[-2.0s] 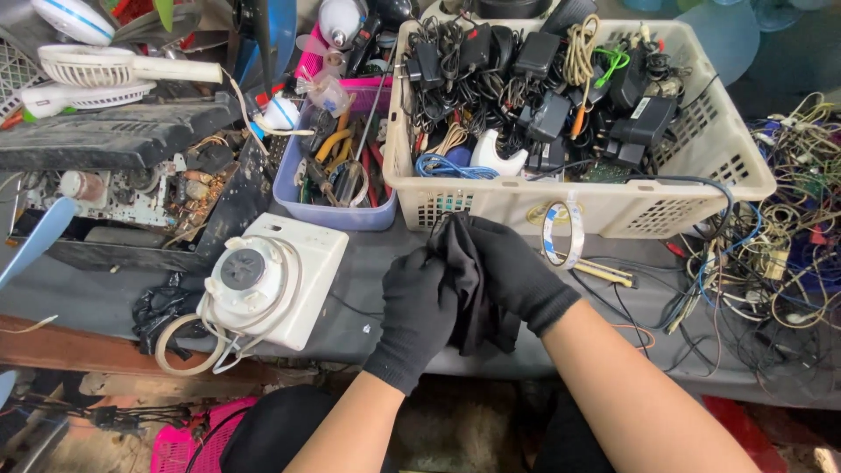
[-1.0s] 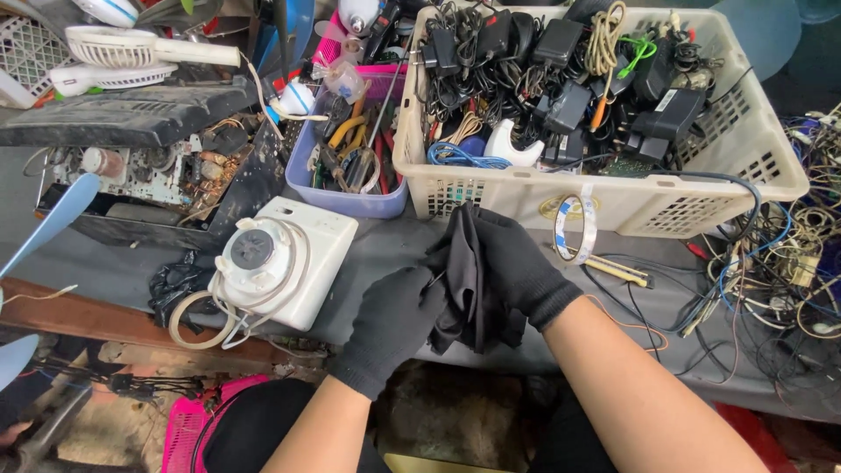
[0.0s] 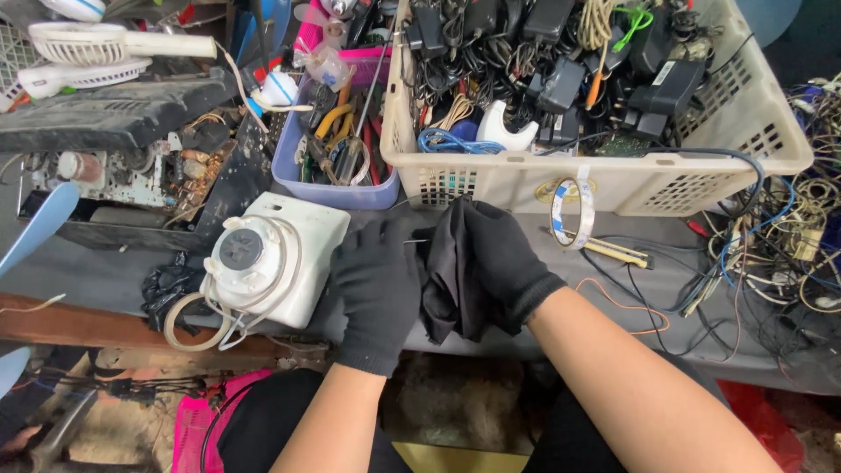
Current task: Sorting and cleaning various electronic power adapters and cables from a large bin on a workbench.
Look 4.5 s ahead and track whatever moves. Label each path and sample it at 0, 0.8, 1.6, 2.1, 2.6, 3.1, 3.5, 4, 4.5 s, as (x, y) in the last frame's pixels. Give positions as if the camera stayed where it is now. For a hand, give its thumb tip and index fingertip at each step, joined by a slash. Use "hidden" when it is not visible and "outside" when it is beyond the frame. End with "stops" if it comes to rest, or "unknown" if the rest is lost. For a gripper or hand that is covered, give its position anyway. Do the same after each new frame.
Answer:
left hand: (409, 246)/(403, 233) (469, 298)/(435, 331) (481, 275)/(452, 310) (442, 270)/(417, 295) (388, 197)/(383, 198) (445, 230)/(447, 218) (433, 227)/(430, 210) (439, 221)/(431, 210) (411, 207)/(419, 214)
right hand: (447, 205)/(446, 209) (457, 214)/(459, 209) (444, 246)/(444, 225) (456, 220)/(448, 214) (435, 224)/(431, 219) (438, 206)/(433, 208) (447, 194)/(428, 208) (436, 214)/(425, 217) (447, 187)/(451, 217)

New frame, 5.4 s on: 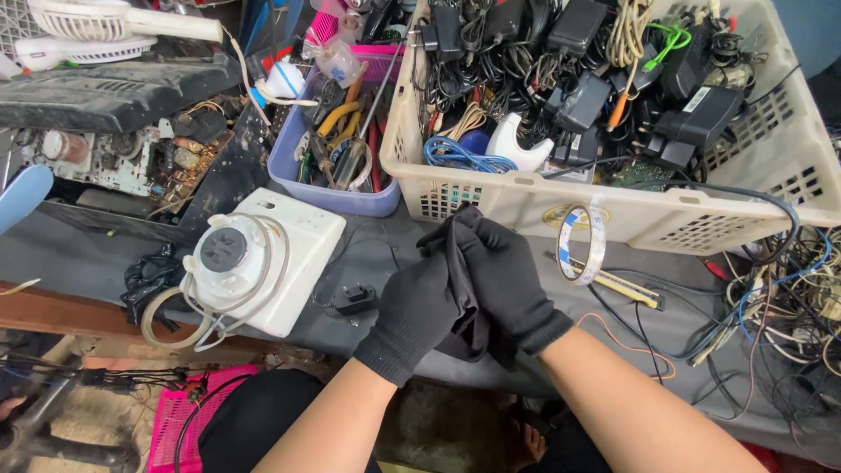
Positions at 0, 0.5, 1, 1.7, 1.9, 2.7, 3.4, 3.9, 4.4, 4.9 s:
left hand: (452, 276)/(445, 288) (451, 270)/(443, 284) (442, 259)/(437, 271) (448, 266)/(442, 276) (456, 271)/(448, 285) (454, 262)/(446, 281) (447, 249)/(444, 272) (467, 261)/(464, 259) (444, 247)/(456, 252) (447, 251)/(459, 266)
right hand: (431, 215)/(425, 230) (438, 222)/(430, 227) (438, 220)/(425, 222) (438, 227)/(432, 224) (450, 222)/(442, 233) (448, 217)/(430, 231) (445, 218)/(432, 224) (445, 225)/(439, 223) (443, 224)/(442, 216) (439, 224)/(443, 209)

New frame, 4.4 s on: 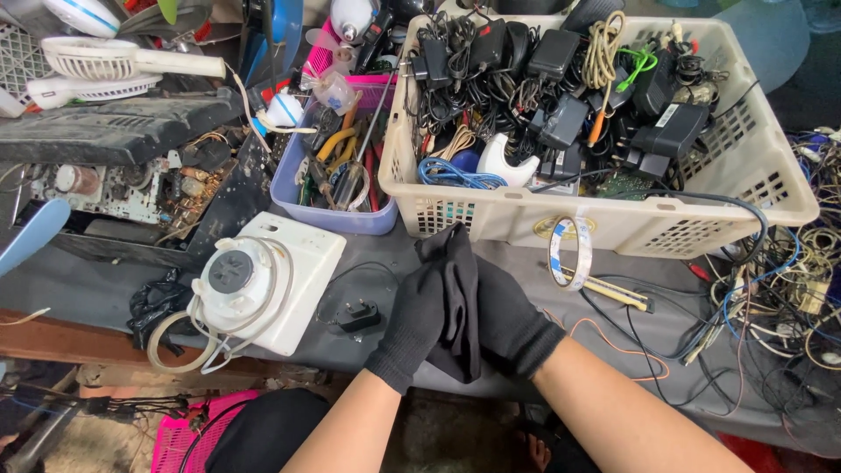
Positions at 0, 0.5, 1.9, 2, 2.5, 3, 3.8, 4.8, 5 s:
black cleaning cloth: (457, 302) (459, 305) (457, 293) (461, 288) (467, 315) (469, 327) (464, 307) (460, 320) (460, 320)
black power adapter with thin cable: (357, 318) (357, 317) (356, 315) (355, 315) (356, 317) (357, 320) (355, 316) (361, 314) (380, 301)
left hand: (444, 263)/(455, 267) (447, 267)/(459, 281) (467, 291)/(458, 308) (473, 287)/(466, 302) (452, 280)/(451, 273) (450, 287)/(452, 276) (448, 277)/(447, 263) (446, 279)/(451, 275) (451, 279)/(448, 287)
right hand: (443, 241)/(441, 233) (439, 241)/(442, 227) (455, 232)/(465, 239) (457, 231)/(463, 237) (456, 259)/(445, 251) (458, 260)/(445, 263) (474, 254)/(460, 262) (468, 284)/(459, 254) (452, 292)/(444, 254)

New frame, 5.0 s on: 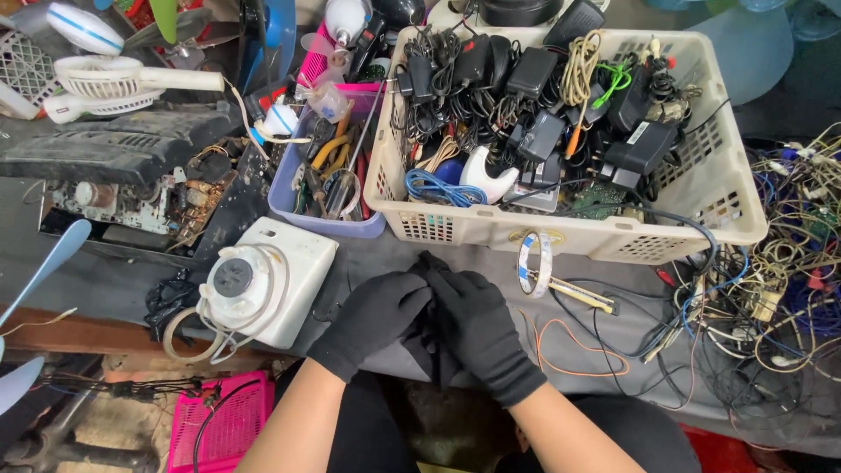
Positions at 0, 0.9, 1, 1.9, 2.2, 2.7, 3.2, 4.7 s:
black power adapter with thin cable: (364, 307) (430, 264) (428, 266) (441, 273) (444, 274) (441, 276) (368, 296) (422, 305)
left hand: (427, 288)/(426, 294) (418, 264)/(410, 272) (422, 270)/(416, 280) (433, 256)/(434, 256) (446, 256)/(446, 256) (451, 250)/(448, 244) (386, 307)/(359, 269) (439, 305)/(443, 275)
right hand: (427, 301)/(420, 268) (460, 299)/(456, 265) (441, 300)/(436, 264) (447, 276)/(439, 269) (431, 284)/(428, 287) (425, 280)/(423, 309) (449, 292)/(451, 271) (458, 260)/(447, 265)

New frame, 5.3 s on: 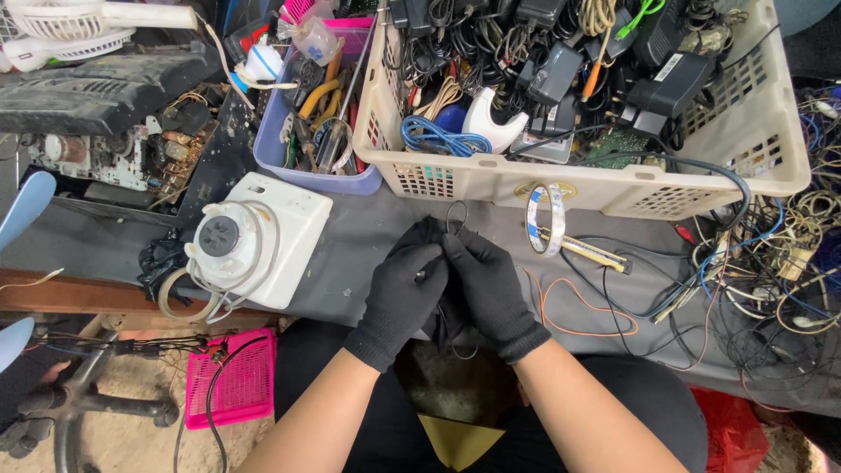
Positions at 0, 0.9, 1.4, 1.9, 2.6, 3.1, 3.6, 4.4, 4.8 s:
black power adapter with thin cable: (427, 269) (445, 257) (451, 254) (451, 266) (454, 264) (449, 273) (436, 266) (427, 289) (450, 305)
left hand: (445, 261)/(443, 246) (459, 265)/(439, 233) (485, 265)/(484, 285) (401, 234)/(403, 253) (413, 187)/(414, 210) (460, 217)/(458, 210) (450, 214)/(442, 210) (454, 238)/(443, 234) (468, 244)/(457, 217)
right hand: (438, 228)/(431, 230) (473, 219)/(467, 215) (483, 214)/(478, 211) (442, 233)/(435, 228) (453, 224)/(446, 217) (446, 222)/(438, 224) (444, 230)/(439, 226) (435, 236)/(434, 233) (434, 242)/(428, 238)

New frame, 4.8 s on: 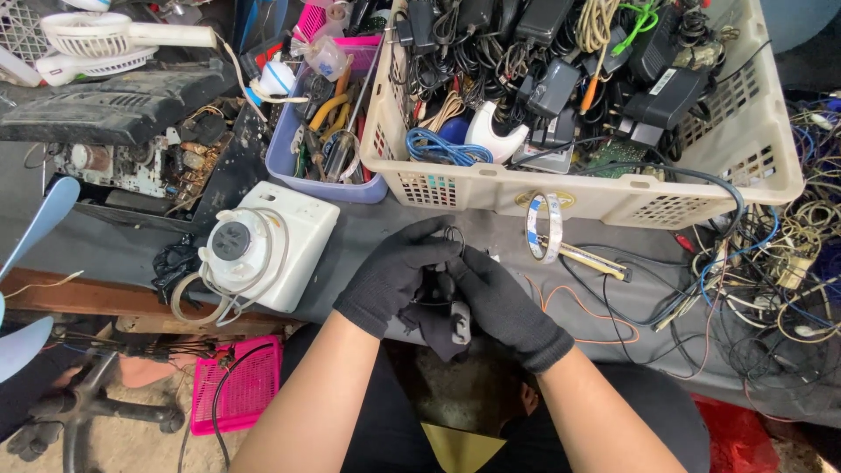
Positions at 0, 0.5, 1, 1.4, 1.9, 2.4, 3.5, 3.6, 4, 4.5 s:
black power adapter with thin cable: (453, 309) (472, 281) (444, 273) (465, 295) (467, 313) (483, 312) (488, 298) (493, 295) (482, 283) (490, 276)
left hand: (470, 249)/(461, 224) (475, 272)/(472, 270) (427, 244)/(423, 263) (412, 211)/(416, 192) (441, 220)/(455, 248) (484, 300)/(499, 250) (452, 284)/(464, 278) (444, 290)/(442, 300) (429, 284)/(432, 292) (454, 264)/(451, 274)
right hand: (438, 246)/(433, 244) (471, 229)/(463, 235) (424, 262)/(422, 256) (442, 246)/(446, 242) (453, 261)/(436, 267) (471, 319)/(457, 292) (603, 232)/(597, 262) (588, 220)/(589, 205) (572, 194)/(575, 236) (572, 185)/(577, 230)

